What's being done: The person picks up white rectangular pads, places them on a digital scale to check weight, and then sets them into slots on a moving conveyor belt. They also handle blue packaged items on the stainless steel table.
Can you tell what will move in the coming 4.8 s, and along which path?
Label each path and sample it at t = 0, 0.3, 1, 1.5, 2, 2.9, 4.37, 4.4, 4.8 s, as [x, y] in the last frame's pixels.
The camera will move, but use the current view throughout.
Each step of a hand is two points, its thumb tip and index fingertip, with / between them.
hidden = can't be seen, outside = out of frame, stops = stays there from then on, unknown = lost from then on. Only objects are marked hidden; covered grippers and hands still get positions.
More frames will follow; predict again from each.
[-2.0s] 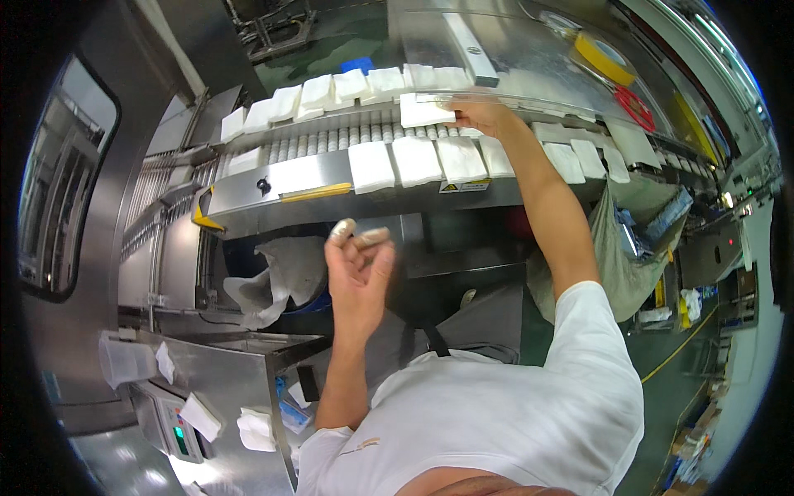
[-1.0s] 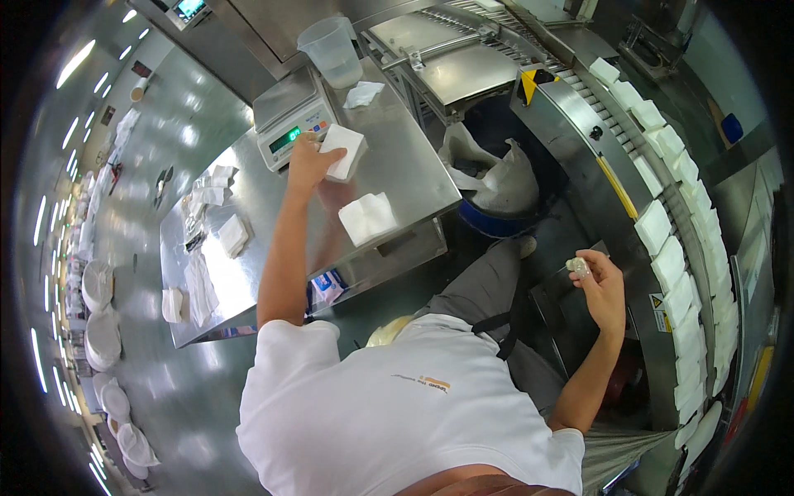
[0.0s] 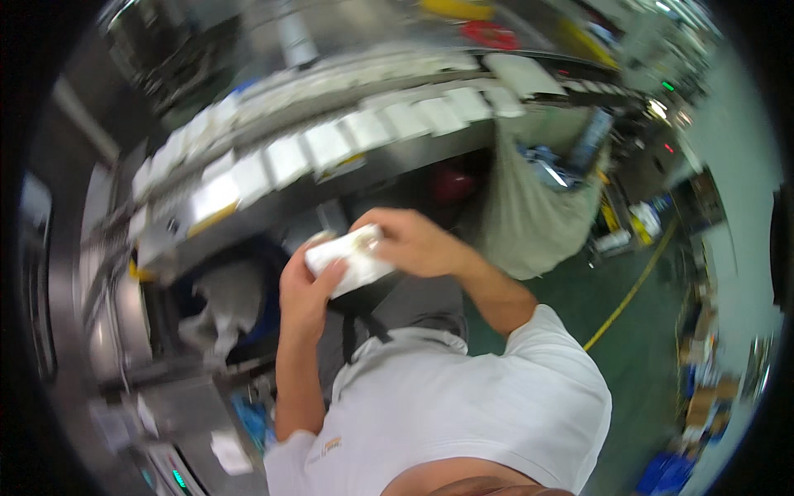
white pad stack: [350, 258] [344, 242] [348, 249] [363, 247] [390, 224] [392, 228] [275, 140] [275, 140] hidden
left hand: [344, 262]/[333, 238] [338, 250]/[317, 232] [347, 258]/[315, 230] [342, 259]/[313, 226] [311, 227]/[374, 207] [378, 230]/[373, 217] [176, 193]/[153, 195] [176, 205]/[155, 204] [260, 260]/[239, 245]
right hand: [376, 250]/[358, 237] [372, 263]/[384, 243] [380, 247]/[367, 209] [382, 250]/[378, 224] [393, 223]/[399, 205] [406, 211]/[395, 208] [275, 122]/[284, 119] [273, 124]/[280, 122] [244, 150]/[256, 143]

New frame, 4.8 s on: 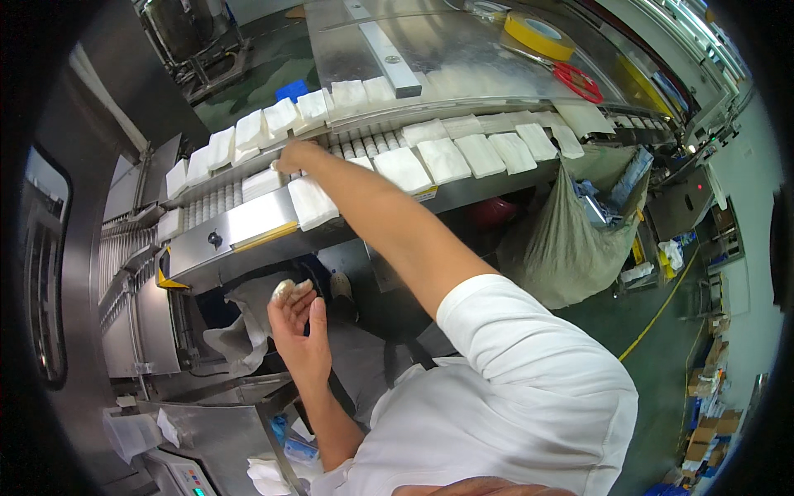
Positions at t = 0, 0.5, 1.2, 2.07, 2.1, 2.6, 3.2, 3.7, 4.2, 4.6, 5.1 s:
white pad stack: [269, 475] [269, 475] [269, 475] [269, 475] [269, 475] [269, 475] [269, 475] [269, 475] [269, 475] [269, 475] [284, 467]
white pad stack: [262, 184] [278, 156] [299, 290] [330, 317] [327, 319] [298, 294] [347, 166] hidden hidden hidden hidden
white pad stack: hidden [225, 209] [371, 143] [260, 165] [247, 172] [306, 168] hidden hidden hidden hidden hidden
left hand: [317, 301]/[292, 283] [273, 282]/[260, 264] [289, 303]/[280, 286] [322, 327]/[308, 310] [322, 328]/[307, 310] [289, 308]/[281, 297] [333, 292]/[307, 274] [334, 333]/[313, 316] [348, 388]/[325, 367] outside [295, 470]/[263, 465]
right hand: [281, 168]/[293, 160] [281, 138]/[285, 142] [376, 139]/[386, 137] [263, 156]/[267, 158] [254, 160]/[258, 163] [302, 199]/[296, 207] [358, 157]/[355, 159] [334, 137]/[344, 134] [358, 325]/[354, 326] [300, 366]/[299, 370] [302, 460]/[290, 449]

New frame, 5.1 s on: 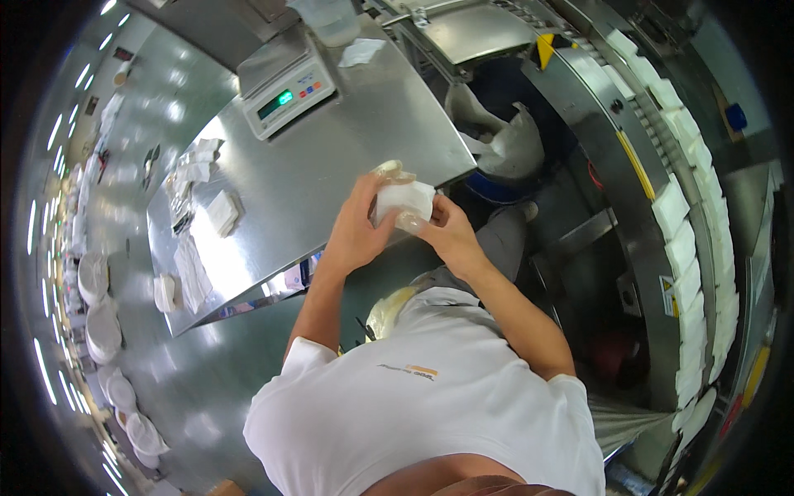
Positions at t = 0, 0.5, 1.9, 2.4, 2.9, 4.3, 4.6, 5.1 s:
white pad stack: [404, 202] [542, 256] [645, 360] [603, 363] [588, 340] [529, 210] [289, 57] [260, 69]
left hand: [396, 213]/[394, 172] [510, 269]/[530, 226] [616, 374]/[654, 322] [617, 341]/[638, 319] [607, 338]/[626, 326] [528, 224]/[523, 183] [282, 56]/[276, 49] [234, 63]/[218, 82]
right hand: [412, 221]/[414, 202] [533, 283]/[562, 250] [631, 374]/[650, 363] [630, 394]/[639, 370] [629, 340]/[608, 318] [548, 222]/[553, 204] [437, 166]/[433, 141] [522, 232]/[522, 216]

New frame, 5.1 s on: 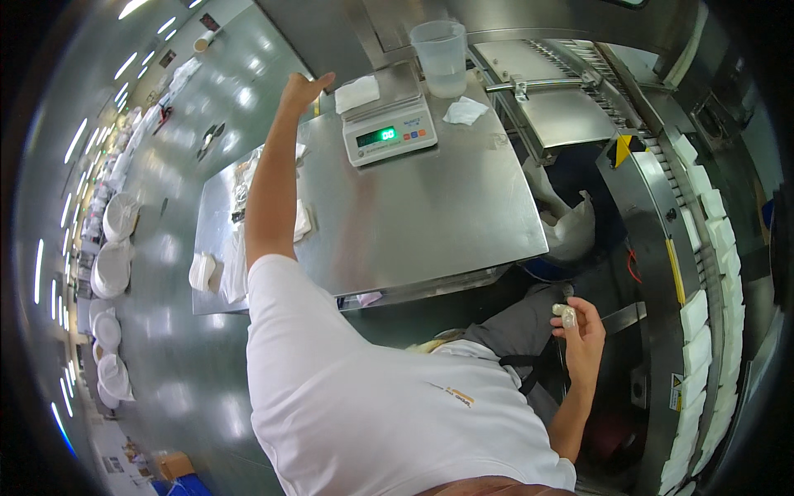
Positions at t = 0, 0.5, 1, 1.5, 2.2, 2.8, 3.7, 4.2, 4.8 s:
white pad stack: [357, 93] [357, 93] [388, 90] [450, 145] [644, 394] [634, 435] [714, 333] [702, 352] hidden
white pad stack: hidden hidden hidden hidden hidden hidden hidden [714, 230] [703, 300]
left hand: [336, 79]/[313, 91] [330, 80]/[323, 103] [370, 97]/[361, 102] [468, 136]/[470, 99] [645, 409]/[692, 361] [665, 411]/[657, 422] [724, 334]/[725, 303] [712, 288]/[713, 257] [648, 332]/[656, 309]
right hand: [567, 314]/[569, 300] [542, 164]/[533, 152] [397, 100]/[405, 85] [500, 112]/[453, 124] [648, 417]/[664, 405] [641, 455]/[651, 449] [722, 354]/[719, 349] [718, 344]/[718, 348] [694, 290]/[694, 293]

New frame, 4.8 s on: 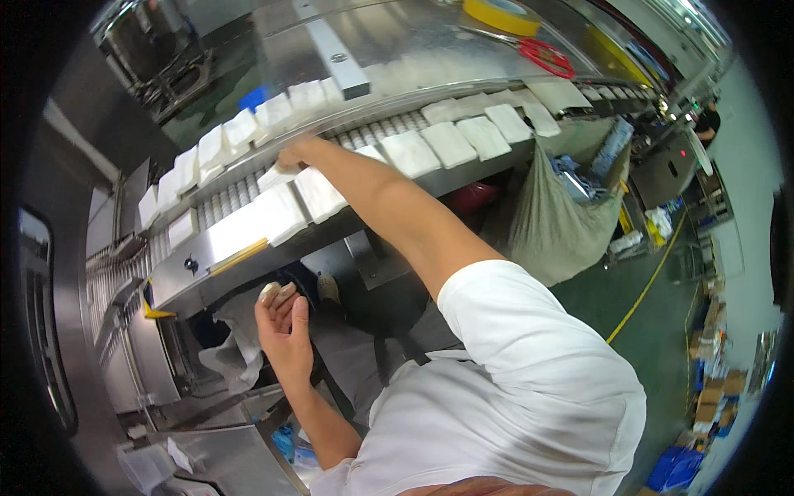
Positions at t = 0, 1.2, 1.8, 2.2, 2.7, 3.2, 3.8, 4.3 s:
white pad stack: [278, 175] [286, 343] [294, 285] [302, 273] [298, 288] [334, 203] [369, 135] hidden
left hand: [300, 302]/[278, 286] [291, 344]/[268, 327] [282, 293]/[256, 272] [295, 279]/[267, 258] [287, 293]/[262, 273] [329, 205]/[291, 188] [338, 320]/[298, 298] [375, 340]/[345, 314]
right hand: [283, 167]/[290, 160] [272, 157]/[290, 162] [314, 285]/[293, 262] [380, 115]/[395, 125] [391, 105]/[397, 104] [351, 202]/[342, 192] [421, 98]/[423, 85] [393, 204]/[378, 150]

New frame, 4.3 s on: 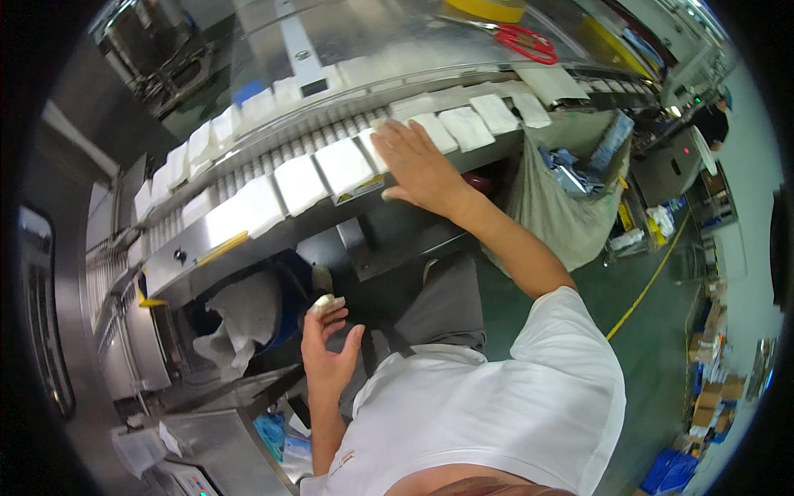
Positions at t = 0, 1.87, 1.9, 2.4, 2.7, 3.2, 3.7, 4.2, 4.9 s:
white pad stack: hidden outside outside hidden hidden hidden [291, 332] [311, 331] [318, 334]
left hand: [360, 329]/[333, 300] outside outside outside [236, 488]/[220, 494] outside [341, 312]/[280, 301] [349, 343]/[300, 316] [217, 471]/[206, 458]
right hand: [390, 194]/[376, 138] [316, 374]/[294, 368] [316, 379]/[295, 374] [322, 379]/[303, 373] [322, 376]/[307, 372] [308, 407]/[290, 399] [354, 350]/[337, 306] [353, 349]/[336, 286] [355, 298]/[333, 281]

